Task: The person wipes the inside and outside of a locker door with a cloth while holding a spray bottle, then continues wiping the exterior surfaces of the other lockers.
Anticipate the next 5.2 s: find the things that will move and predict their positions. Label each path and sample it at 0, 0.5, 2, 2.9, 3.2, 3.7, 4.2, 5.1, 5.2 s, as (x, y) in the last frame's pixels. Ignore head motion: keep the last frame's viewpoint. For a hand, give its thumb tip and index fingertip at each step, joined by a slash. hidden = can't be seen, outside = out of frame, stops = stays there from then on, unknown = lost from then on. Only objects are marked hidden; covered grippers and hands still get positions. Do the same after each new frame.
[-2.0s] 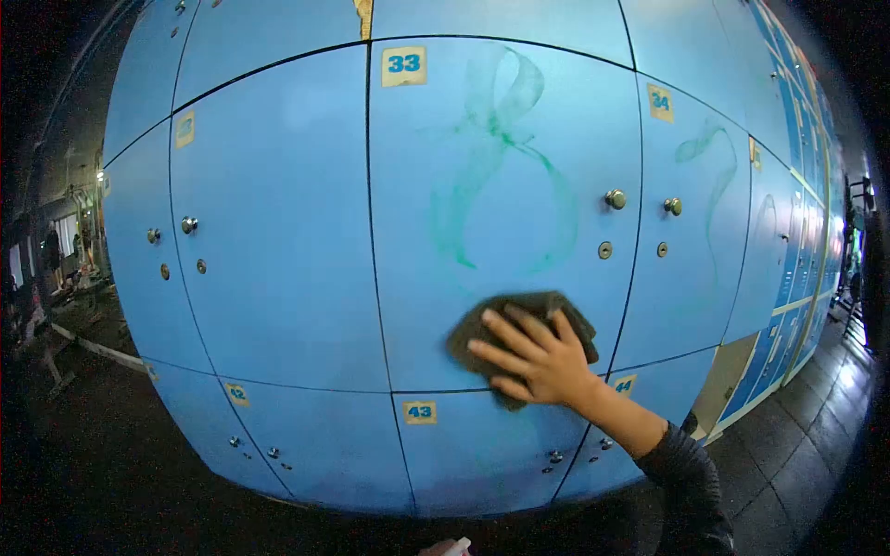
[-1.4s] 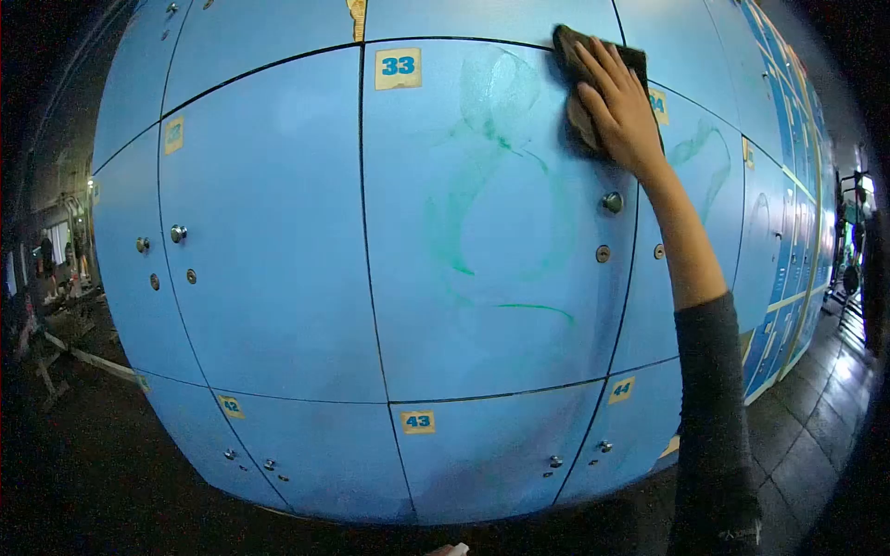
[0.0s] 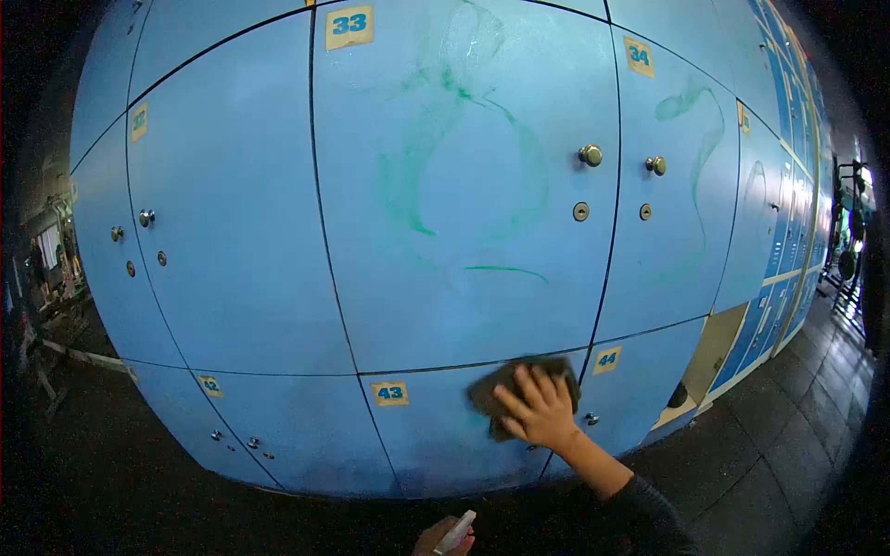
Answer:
dark green cloth: (523, 395) (525, 230) (351, 194) (346, 51) (341, 123) (418, 308) (483, 76) (546, 59) (573, 48)
right hand: (506, 411)/(496, 382) (488, 251)/(491, 193) (329, 244)/(293, 193) (312, 61)/(307, 19) (303, 171)/(282, 107) (415, 357)/(360, 352) (437, 89)/(425, 28) (522, 36)/outside (552, 11)/outside

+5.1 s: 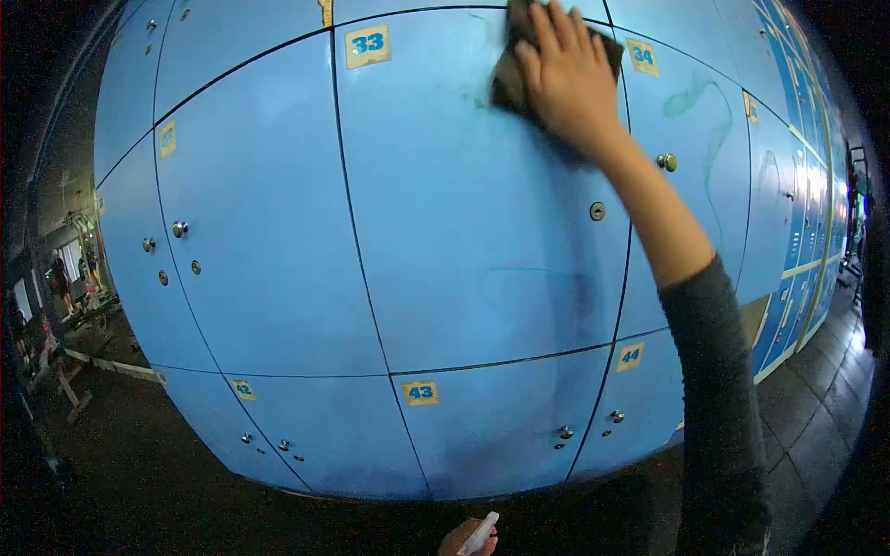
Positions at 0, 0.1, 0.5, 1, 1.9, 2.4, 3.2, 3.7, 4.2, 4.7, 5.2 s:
dark green cloth: (553, 67) (578, 53) (630, 190) (571, 366) (567, 355) (543, 351) (468, 363) (472, 236) (466, 394) (434, 241) (437, 316)
right hand: (530, 46)/(538, 4) (555, 19)/outside (633, 202)/(626, 150) (542, 386)/(537, 348) (544, 375)/(531, 342) (513, 373)/(512, 328) (447, 388)/(424, 348) (441, 262)/(425, 201) (454, 419)/(421, 394) (400, 270)/(383, 208) (424, 352)/(388, 306)

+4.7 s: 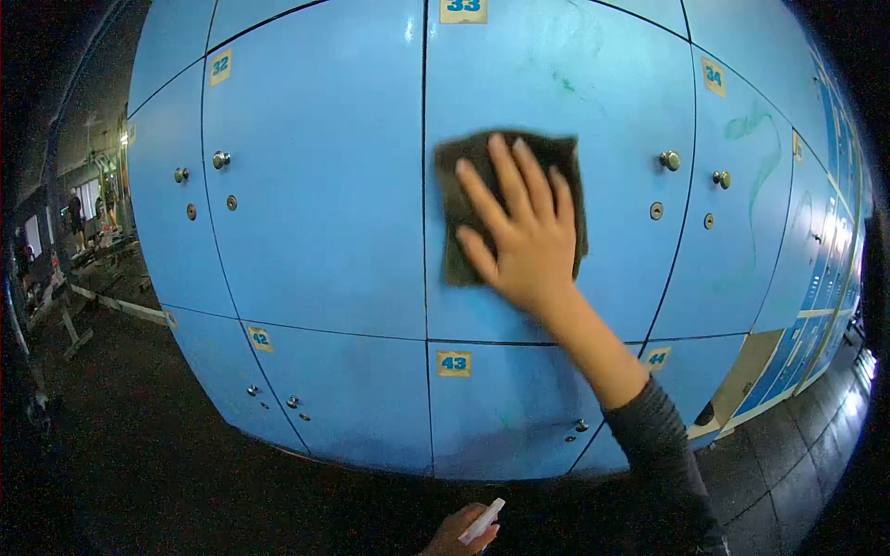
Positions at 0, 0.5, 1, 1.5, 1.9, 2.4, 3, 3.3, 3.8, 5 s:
dark green cloth: (509, 208) (492, 286) (484, 268) (502, 179) (497, 133) (481, 168) (476, 244) (486, 297) (520, 47) (512, 320)
right hand: (467, 232)/(464, 165) (471, 322)/(445, 268) (452, 301)/(439, 241) (476, 211)/(454, 146) (443, 160)/(455, 86) (448, 193)/(410, 149) (443, 280)/(411, 214) (479, 330)/(431, 286) (470, 46)/outside (487, 353)/(458, 306)

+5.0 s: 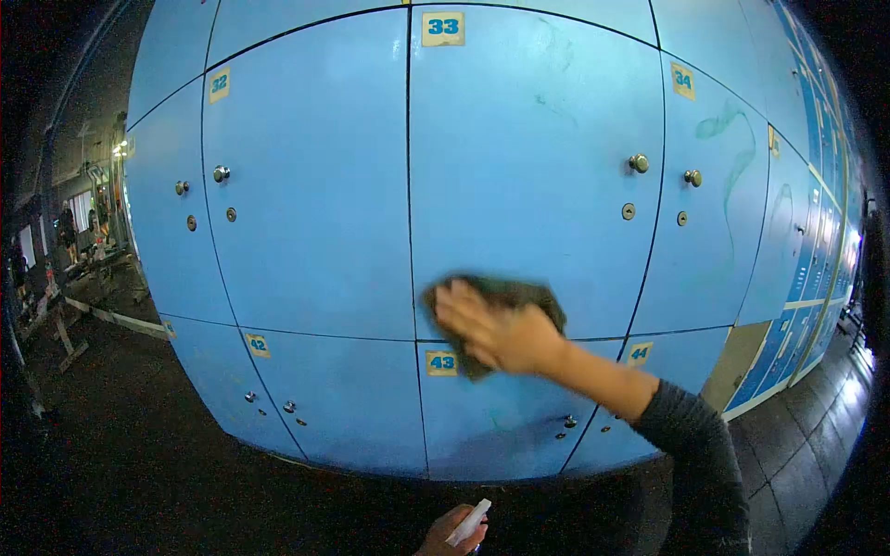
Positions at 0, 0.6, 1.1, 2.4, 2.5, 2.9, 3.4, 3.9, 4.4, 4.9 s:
dark green cloth: (495, 320) (605, 212) (581, 374) (604, 408) (605, 408) (653, 396) (563, 250) (583, 53) (526, 319) (587, 47)
clear spray bottle with white nozzle: (469, 525) (471, 523) (468, 526) (536, 347) (543, 345) (493, 491) (476, 511) stops
left hand: (482, 526)/(484, 510) (485, 523)/(488, 502) (481, 526)/(485, 505) (531, 321)/(519, 223) (544, 320)/(517, 218) (510, 474)/(502, 417) (490, 512)/(487, 481) stops
right hand: (473, 351)/(444, 308) (573, 225)/(581, 172) (564, 395)/(550, 366) (591, 423)/(591, 403) (592, 424)/(591, 405) (669, 403)/(669, 385) (535, 270)/(517, 224) (549, 31)/outside (517, 354)/(476, 332) (549, 29)/outside

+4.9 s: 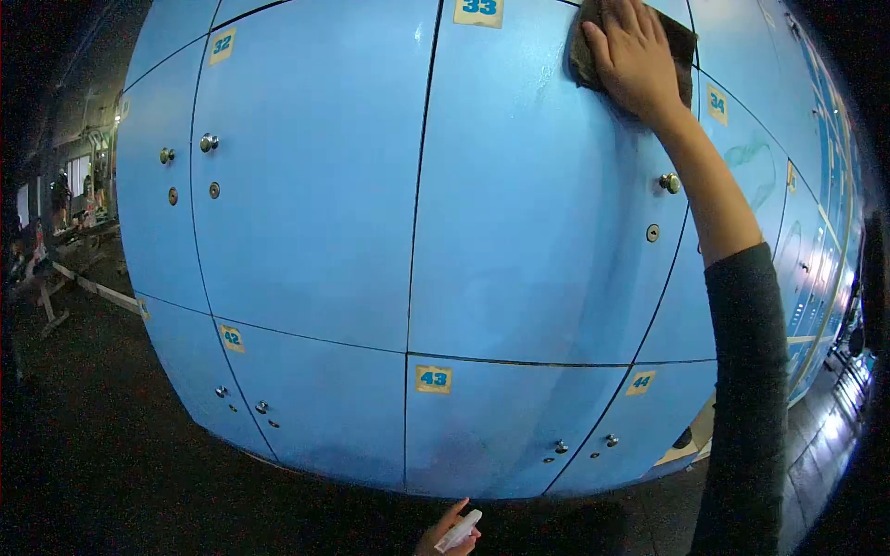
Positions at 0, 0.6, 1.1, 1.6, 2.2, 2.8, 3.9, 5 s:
dark green cloth: (631, 53) (521, 331) (603, 58) (524, 353) (563, 73) (510, 145) (594, 110) (512, 34)
right hand: (594, 26)/outside (507, 380)/(465, 335) (564, 32)/outside (507, 373)/(463, 350) (521, 68)/(524, 11) (478, 159)/(440, 102) (559, 104)/(545, 50) (465, 18)/outside

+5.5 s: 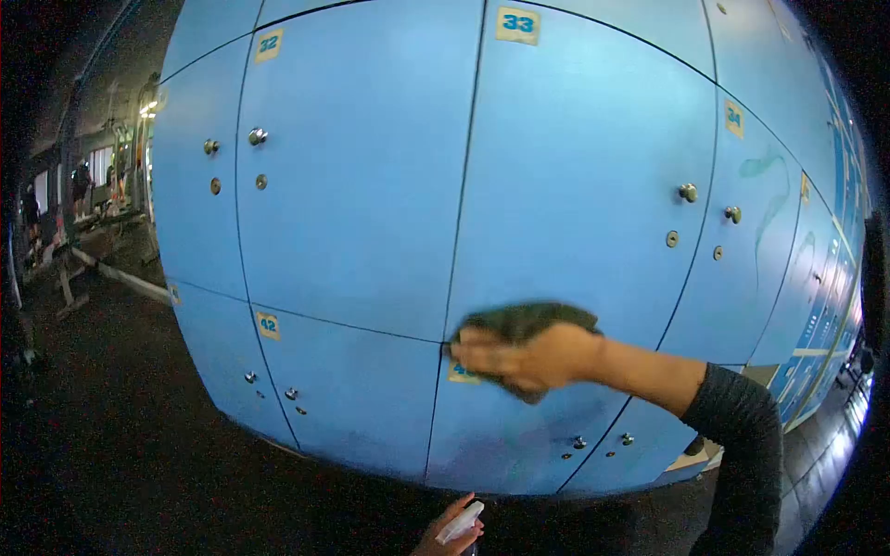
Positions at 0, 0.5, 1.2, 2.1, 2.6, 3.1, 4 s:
dark green cloth: (523, 345) (654, 93) (630, 351) (579, 357) (683, 106) (717, 175) (650, 295)
right hand: (512, 371)/(462, 346) (629, 63)/(639, 25) (606, 365)/(608, 322) (545, 380)/(537, 327) (659, 80)/(665, 34) (704, 171)/(718, 134) (620, 292)/(649, 246)

